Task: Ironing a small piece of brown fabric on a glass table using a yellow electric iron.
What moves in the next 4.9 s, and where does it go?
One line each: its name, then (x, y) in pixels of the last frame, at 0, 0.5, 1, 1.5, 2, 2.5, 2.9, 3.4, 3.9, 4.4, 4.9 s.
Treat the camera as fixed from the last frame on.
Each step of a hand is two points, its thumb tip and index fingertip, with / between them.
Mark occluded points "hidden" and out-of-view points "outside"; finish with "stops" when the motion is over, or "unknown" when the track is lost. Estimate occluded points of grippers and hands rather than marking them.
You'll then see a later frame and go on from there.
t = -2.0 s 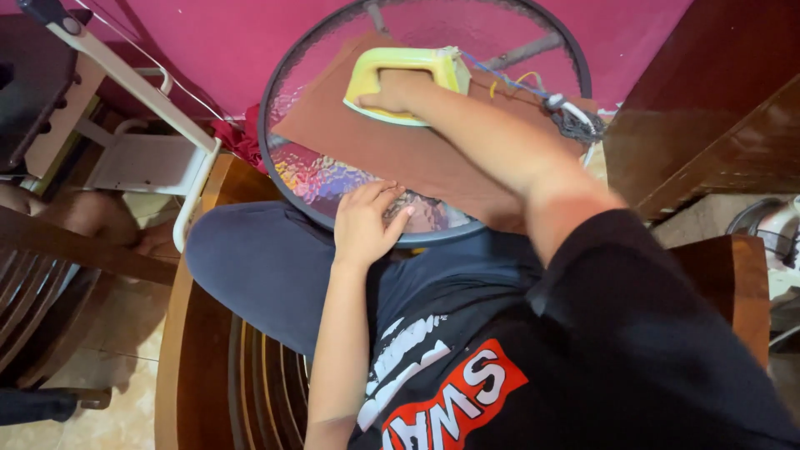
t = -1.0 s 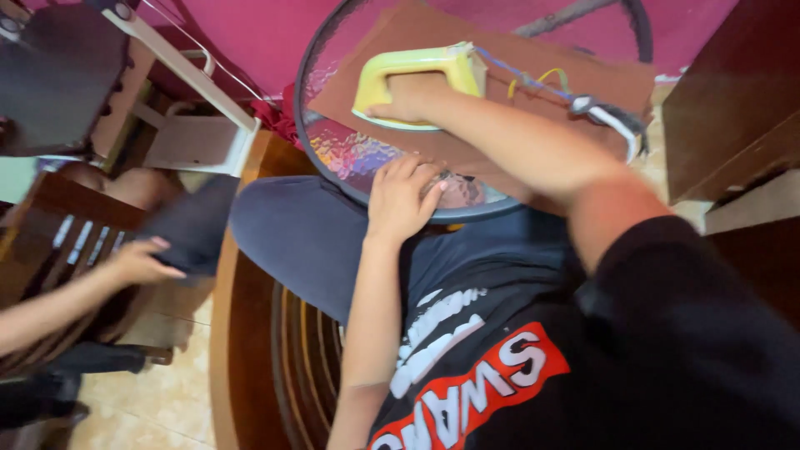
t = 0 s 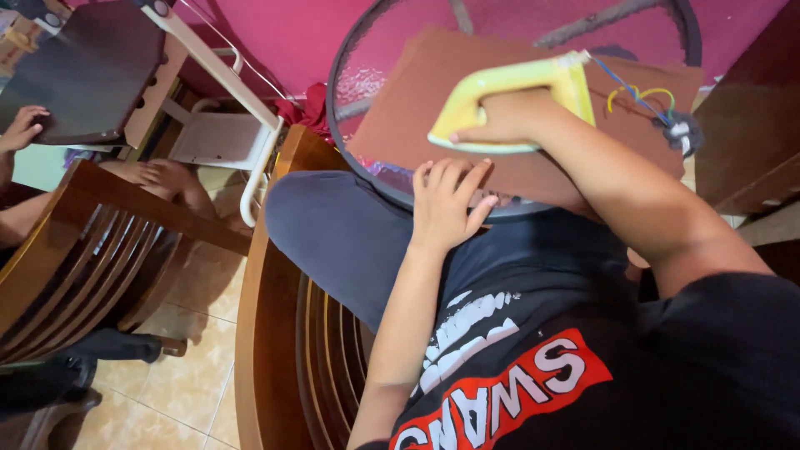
yellow electric iron: (516, 106) (491, 75) (505, 109) (502, 59) (494, 101) (504, 97) (513, 131) (512, 129) (461, 146) (574, 137) (467, 88)
brown fabric: (519, 122) (513, 127) (532, 149) (540, 142) (535, 140) (523, 144) stops
left hand: (494, 195)/(487, 162) (501, 202)/(484, 170) (488, 215)/(483, 188) (493, 198)/(462, 162) (469, 187)/(434, 161) (462, 198)/(442, 177) (472, 230)/(448, 198) (470, 223)/(457, 202) (468, 222)/(453, 204) (467, 225)/(442, 190) (512, 236)/(478, 189)
right hand: (452, 137)/(483, 109) (440, 99)/(463, 78) (451, 142)/(470, 111) (446, 92)/(471, 60) (445, 134)/(467, 101) (449, 122)/(476, 93) (446, 159)/(473, 130) (448, 164)/(475, 137) (414, 191)/(437, 155) (505, 168)/(531, 140) (413, 110)/(442, 93)

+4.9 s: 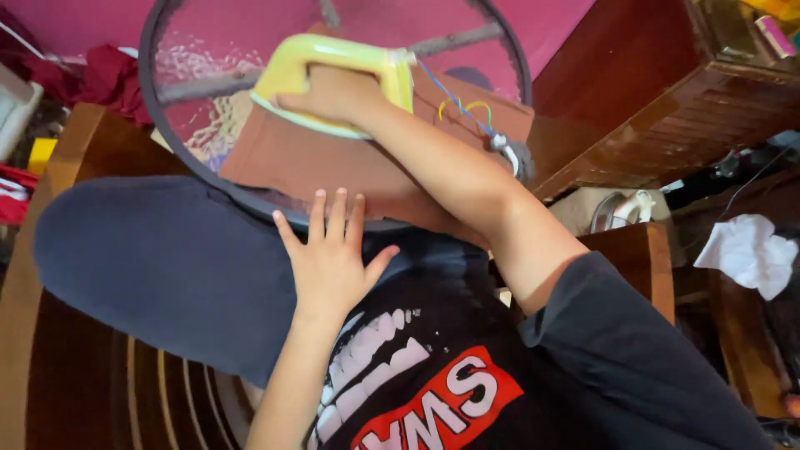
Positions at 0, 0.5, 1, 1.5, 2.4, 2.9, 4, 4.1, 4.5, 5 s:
yellow electric iron: (338, 85) (371, 118) (428, 133) (376, 142) (440, 161) (439, 158) (455, 152) (474, 150) (484, 134) (468, 136)
left hand: (398, 247)/(360, 198) (378, 243)/(355, 203) (318, 203)/(312, 205) (258, 211)/(238, 193) (221, 187)/(235, 174) (217, 185)/(230, 168) (221, 188)/(215, 159) (222, 190)/(216, 170) (248, 172)/(254, 165) (383, 250)/(374, 214)
right hand: (276, 102)/(307, 87) (313, 149)/(339, 119) (371, 164)/(390, 131) (323, 190)/(342, 150) (386, 217)/(385, 161) (381, 215)/(389, 169) (414, 223)/(398, 177) (435, 221)/(418, 178) (441, 206)/(415, 157) (413, 207)/(394, 147)

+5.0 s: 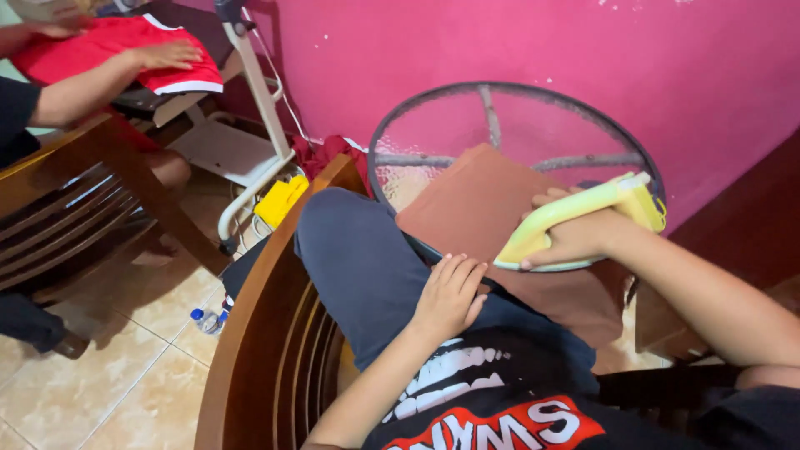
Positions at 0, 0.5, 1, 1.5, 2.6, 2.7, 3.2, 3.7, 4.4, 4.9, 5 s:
yellow electric iron: (582, 224) (523, 215) (513, 227) (548, 231) (550, 232) (543, 233) (483, 223) (499, 227) (568, 225) (508, 229) (503, 224)
left hand: (486, 296)/(487, 262) (486, 294)/(488, 266) (481, 293)/(484, 265) (464, 282)/(478, 267) (473, 287)/(481, 274) (472, 287)/(480, 274) (471, 288)/(481, 275) (470, 287)/(480, 275) (472, 284)/(483, 271) (477, 288)/(482, 265) (477, 290)/(485, 264)
right hand: (521, 267)/(517, 221) (478, 242)/(499, 219) (469, 253)/(488, 224) (498, 269)/(503, 233) (500, 270)/(501, 236) (493, 266)/(501, 234) (436, 240)/(456, 225) (457, 250)/(473, 229) (516, 264)/(515, 231) (462, 244)/(483, 227) (453, 240)/(477, 224)

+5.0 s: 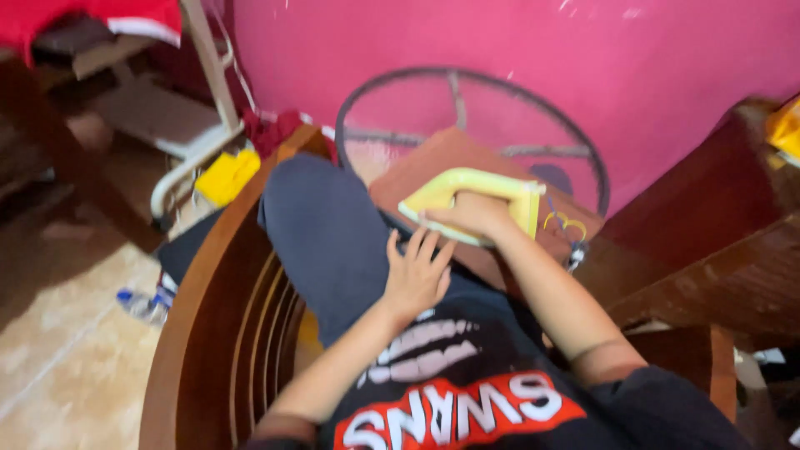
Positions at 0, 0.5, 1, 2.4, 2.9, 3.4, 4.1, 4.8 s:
yellow electric iron: (475, 205) (507, 218) (452, 204) (473, 177) (488, 168) (474, 193) (453, 147) (463, 207)
left hand: (446, 271)/(455, 244) (445, 271)/(452, 245) (448, 274)/(450, 248) (434, 272)/(438, 247) (428, 281)/(436, 255) (432, 279)/(441, 254) (436, 278)/(443, 251) (442, 280)/(447, 248)
right hand: (427, 219)/(448, 205) (458, 246)/(478, 215) (401, 217)/(426, 200) (427, 191)/(453, 177) (443, 168)/(471, 159) (431, 208)/(452, 192) (405, 155)/(430, 141) (416, 221)/(437, 206)

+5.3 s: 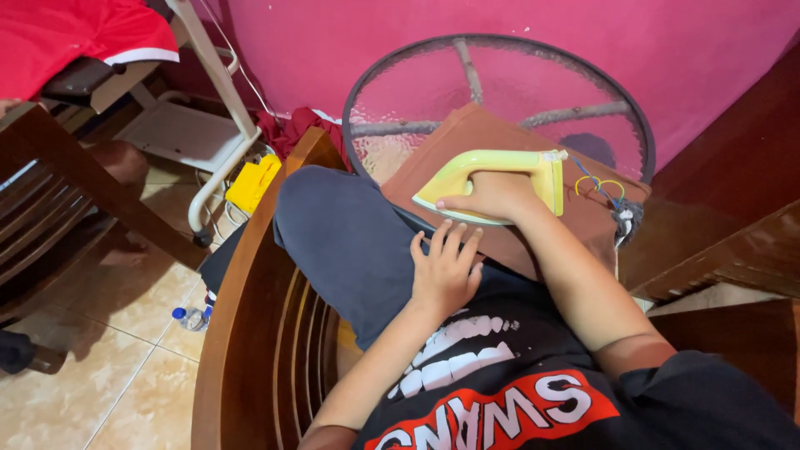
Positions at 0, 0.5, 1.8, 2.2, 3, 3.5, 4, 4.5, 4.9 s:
yellow electric iron: (492, 185) (497, 186) (496, 184) (474, 172) (503, 187) (544, 189) (500, 215) (571, 183) (535, 188)
left hand: (477, 262)/(479, 232) (281, 426)/(291, 408) (476, 263)/(477, 229) (478, 262)/(477, 233) (478, 260)/(477, 232) (479, 261)/(480, 229) (486, 284)/(480, 251) (476, 267)/(475, 237) (478, 266)/(475, 240)
right hand: (444, 207)/(464, 184) (437, 202)/(470, 189) (440, 198)/(467, 180) (427, 197)/(450, 175) (454, 213)/(477, 191) (492, 224)/(513, 192) (443, 223)/(474, 205) (522, 218)/(537, 189) (485, 226)/(506, 196)

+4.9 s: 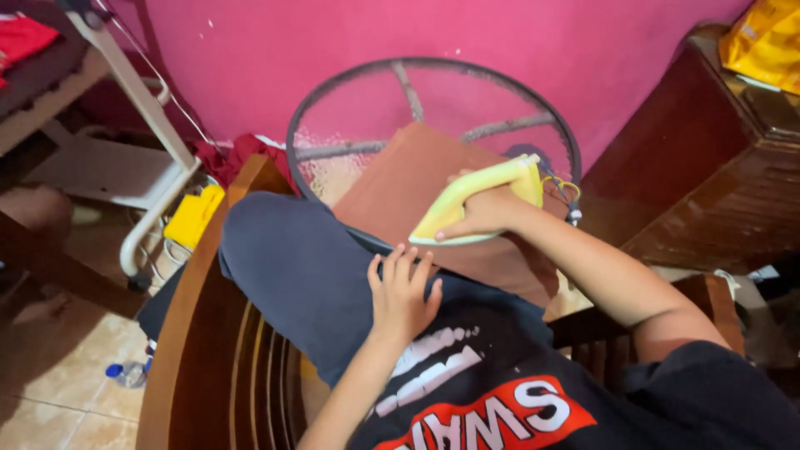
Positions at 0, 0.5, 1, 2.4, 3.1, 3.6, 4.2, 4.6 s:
yellow electric iron: (481, 201) (491, 208) (533, 177) (424, 200) (448, 208) (524, 189) (521, 198) (454, 213)
left hand: (438, 282)/(431, 257) (442, 284)/(441, 256) (437, 280)/(435, 255) (436, 277)/(436, 255) (432, 282)/(426, 250) (388, 252)/(392, 257) (406, 257)/(393, 245) (359, 233)/(349, 231)
right hand: (440, 242)/(456, 211) (449, 245)/(452, 210) (511, 230)/(485, 195) (366, 225)/(399, 207) (397, 236)/(417, 209) (484, 234)/(496, 203) (476, 240)/(488, 210) (405, 240)/(423, 219)

